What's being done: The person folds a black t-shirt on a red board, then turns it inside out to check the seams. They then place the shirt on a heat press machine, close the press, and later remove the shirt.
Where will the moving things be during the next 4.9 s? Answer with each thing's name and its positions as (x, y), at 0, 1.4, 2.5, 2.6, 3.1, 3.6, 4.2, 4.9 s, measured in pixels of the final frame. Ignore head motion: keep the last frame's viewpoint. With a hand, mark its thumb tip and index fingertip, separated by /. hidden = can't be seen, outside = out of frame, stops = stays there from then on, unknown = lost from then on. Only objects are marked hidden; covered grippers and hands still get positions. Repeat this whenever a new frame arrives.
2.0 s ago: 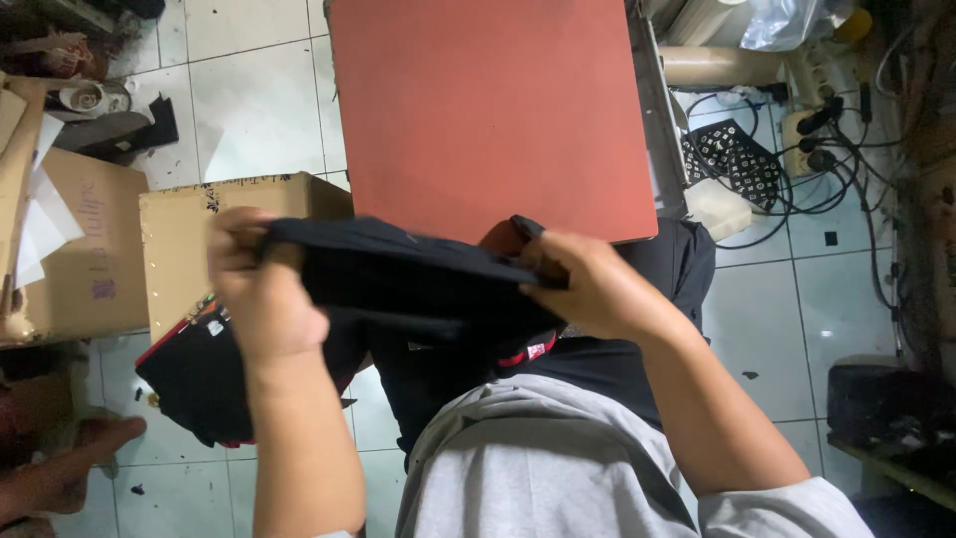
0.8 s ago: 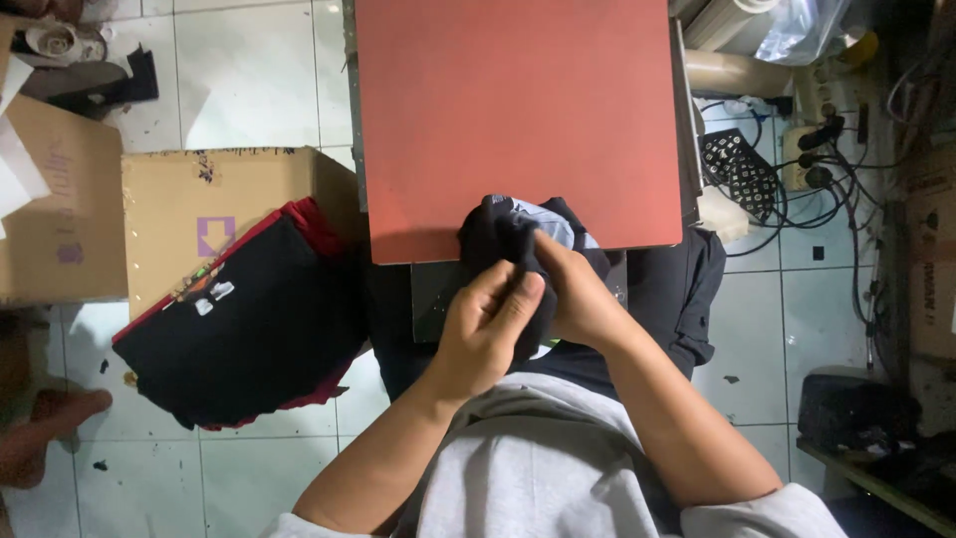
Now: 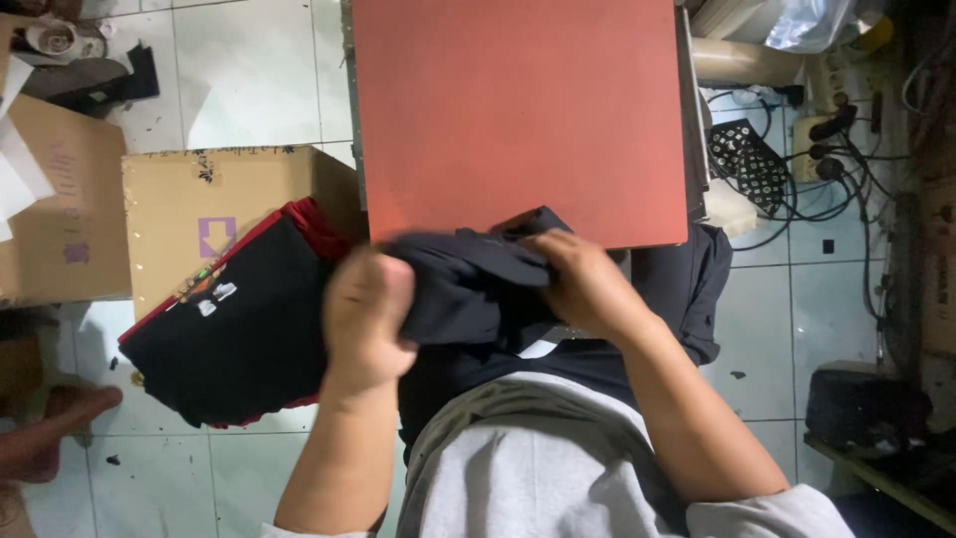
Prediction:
black printed t-shirt: (471, 284) (496, 276) (513, 222) (531, 184) (540, 217) (521, 205) (536, 250) (529, 232)
left hand: (409, 272)/(408, 285) (426, 234)/(427, 206) (513, 381)/(554, 330) (466, 331)/(494, 288) (507, 254)/(491, 194) (523, 256)/(519, 238) (520, 232)/(506, 154) (479, 198)/(474, 187)
right hand: (541, 290)/(517, 247) (558, 262)/(557, 246) (566, 284)/(562, 256) (564, 295)/(566, 281) (541, 296)/(526, 303) (571, 214)/(570, 156) (561, 241)/(566, 213) (602, 210)/(607, 171)

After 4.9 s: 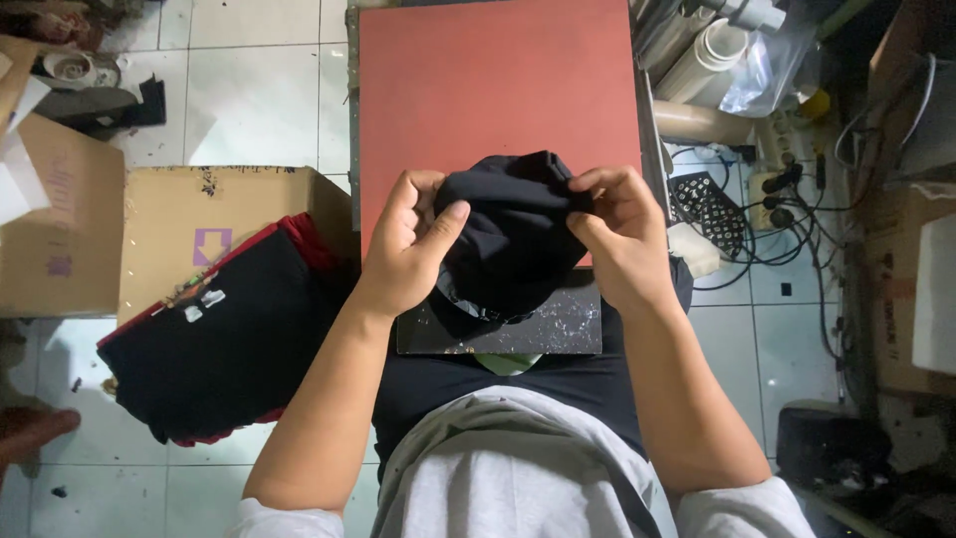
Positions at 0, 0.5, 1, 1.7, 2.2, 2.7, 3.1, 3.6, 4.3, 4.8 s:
black printed t-shirt: (508, 236) (513, 223) (490, 189) (441, 228) (425, 268) (441, 247) (476, 255) (487, 251) (480, 161) (464, 176)
left hand: (465, 203)/(461, 193) (490, 205)/(441, 153) (453, 227)/(446, 206) (382, 178)/(394, 129) (372, 248)/(386, 175) (370, 259)/(372, 205) (439, 287)/(437, 267) (450, 257)/(422, 242) (384, 98)/(326, 13) (426, 236)/(406, 237)
right hand: (571, 220)/(575, 186) (556, 185)/(563, 151) (645, 91)/(656, 19) (504, 223)/(495, 222) (481, 232)/(464, 238) (493, 216)/(494, 206) (510, 241)/(502, 216) (572, 202)/(572, 181) (633, 62)/(674, 67) (509, 236)/(534, 233)

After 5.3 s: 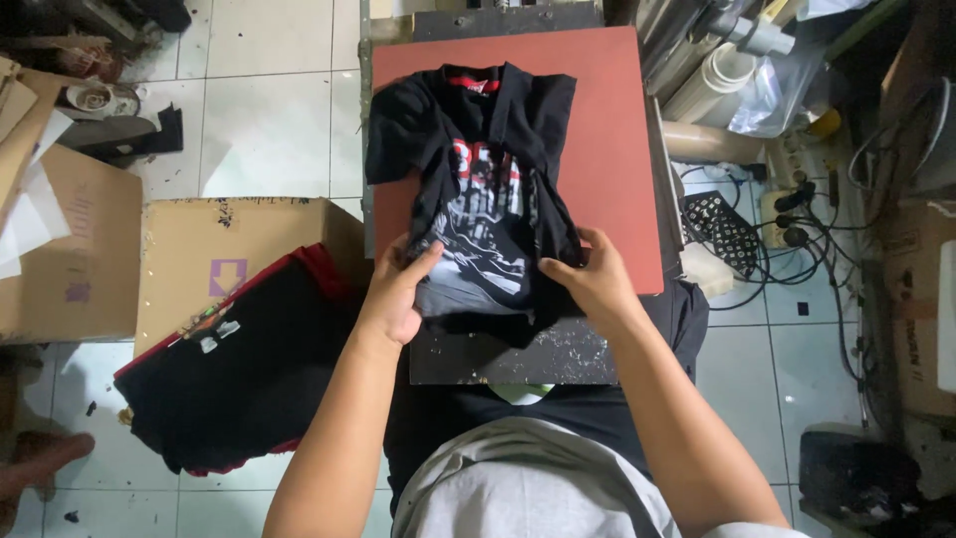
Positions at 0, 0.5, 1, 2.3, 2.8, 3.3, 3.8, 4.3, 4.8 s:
black printed t-shirt: (478, 202) (482, 206) (492, 213) (492, 216) (513, 207) (511, 121) (511, 168) stops
left hand: (446, 240)/(431, 239) (419, 243)/(419, 249) (425, 257)/(416, 265) (372, 229)/(381, 240) (340, 137)/(353, 132) (413, 177)/(400, 179) (416, 245)/(405, 240) (424, 279)/(402, 266) (416, 309)/(371, 267)
right hand: (536, 260)/(572, 228) (547, 248)/(558, 255) (607, 236)/(610, 251) (618, 227)/(613, 225) (677, 139)/(703, 91) (612, 179)/(619, 168) (625, 228)/(646, 198) (620, 259)/(634, 231) (614, 311)/(663, 251)

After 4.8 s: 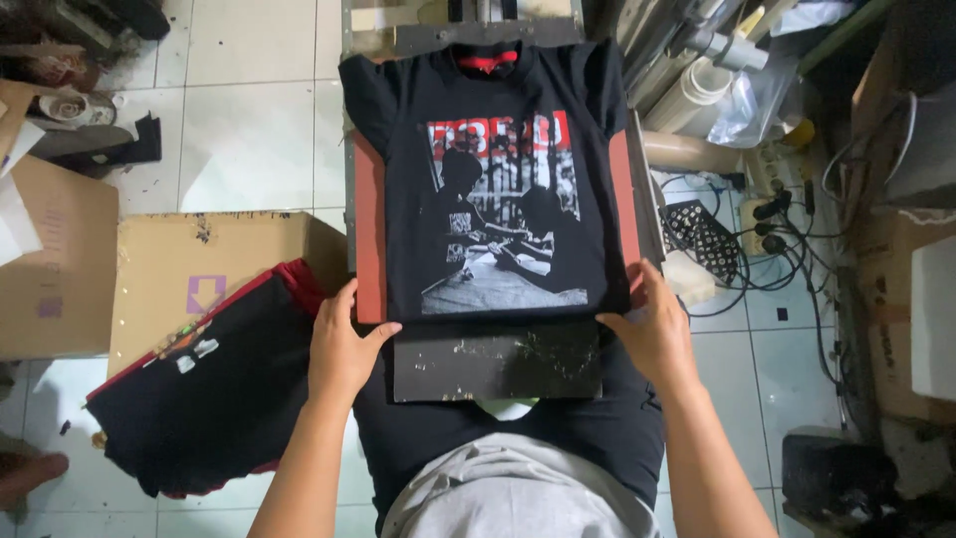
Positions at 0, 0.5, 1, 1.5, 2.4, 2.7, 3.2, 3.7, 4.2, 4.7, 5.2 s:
black printed t-shirt: (497, 187) (494, 178) (494, 178) (492, 105) (493, 109) (482, 18) (482, 18) (482, 18) (482, 18) (482, 18) hidden
red heat press board: (497, 191) (491, 171) (490, 117) (484, 107) (492, 97) (482, 18) (482, 18) (482, 18) (482, 18) (482, 18) hidden
left hand: (399, 323)/(353, 281) (401, 310)/(357, 270) (403, 247)/(357, 204) (459, 220)/(470, 186) (476, 172)/(493, 137) outside unknown
right hand: (598, 322)/(645, 263) (599, 301)/(641, 249) (594, 240)/(633, 187) (497, 220)/(500, 180) (518, 170)/(510, 116) outside unknown

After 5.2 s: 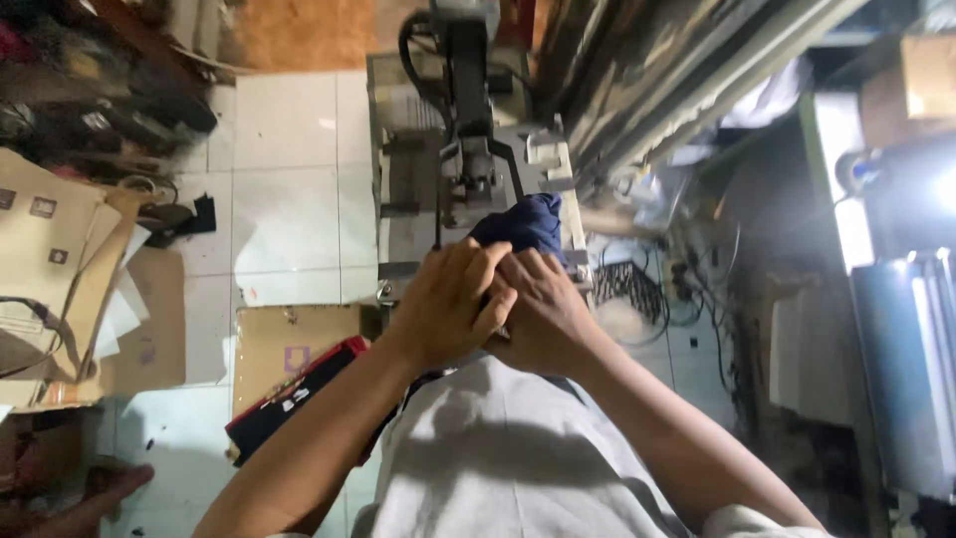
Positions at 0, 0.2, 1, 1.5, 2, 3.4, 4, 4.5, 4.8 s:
heat press lever wrapped in navy cloth: (505, 262) (502, 288) (498, 309) (498, 309) (497, 308) (498, 306) (498, 307) (489, 276) (492, 179)
left hand: (507, 300)/(509, 247) (507, 330)/(508, 283) (506, 364)/(501, 311) (507, 360)/(498, 311) (507, 361)/(498, 310) (508, 358)/(499, 307) (509, 357)/(499, 307) (513, 323)/(503, 254) (525, 204)/(492, 132)
right hand: (487, 336)/(496, 294) (486, 353)/(493, 324) (497, 341)/(496, 335) (496, 346)/(496, 334) (499, 346)/(497, 338) (500, 344)/(497, 335) (499, 354)/(497, 335) (495, 319)/(490, 292) (498, 203)/(486, 176)

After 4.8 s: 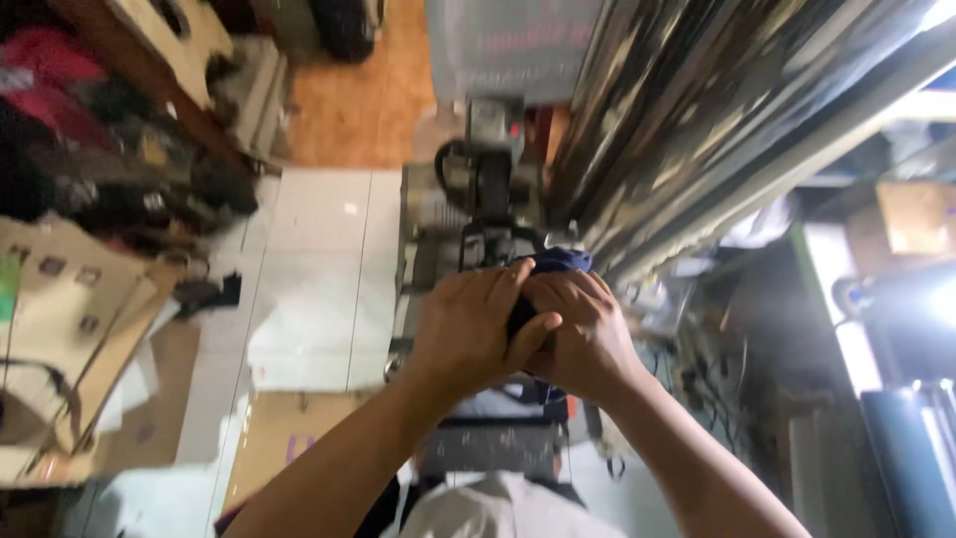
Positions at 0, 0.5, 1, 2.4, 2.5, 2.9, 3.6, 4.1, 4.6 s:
heat press lever wrapped in navy cloth: (530, 299) (528, 213) (541, 191) (542, 187) (541, 187) (543, 187) (548, 183) (537, 196) (527, 347)
left hand: (559, 324)/(532, 260) (554, 191)/(534, 162) (555, 148)/(541, 144) (535, 138)/(506, 167) (534, 142)/(502, 173) (534, 143)/(509, 165) (538, 145)/(525, 172) (529, 144)/(513, 175) (526, 373)/(520, 333)
right hand: (533, 318)/(524, 295) (502, 245)/(527, 193) (508, 203)/(523, 163) (499, 220)/(533, 172) (496, 221)/(529, 178) (495, 219)/(522, 177) (504, 200)/(547, 161) (490, 223)/(529, 163) (520, 413)/(517, 345)

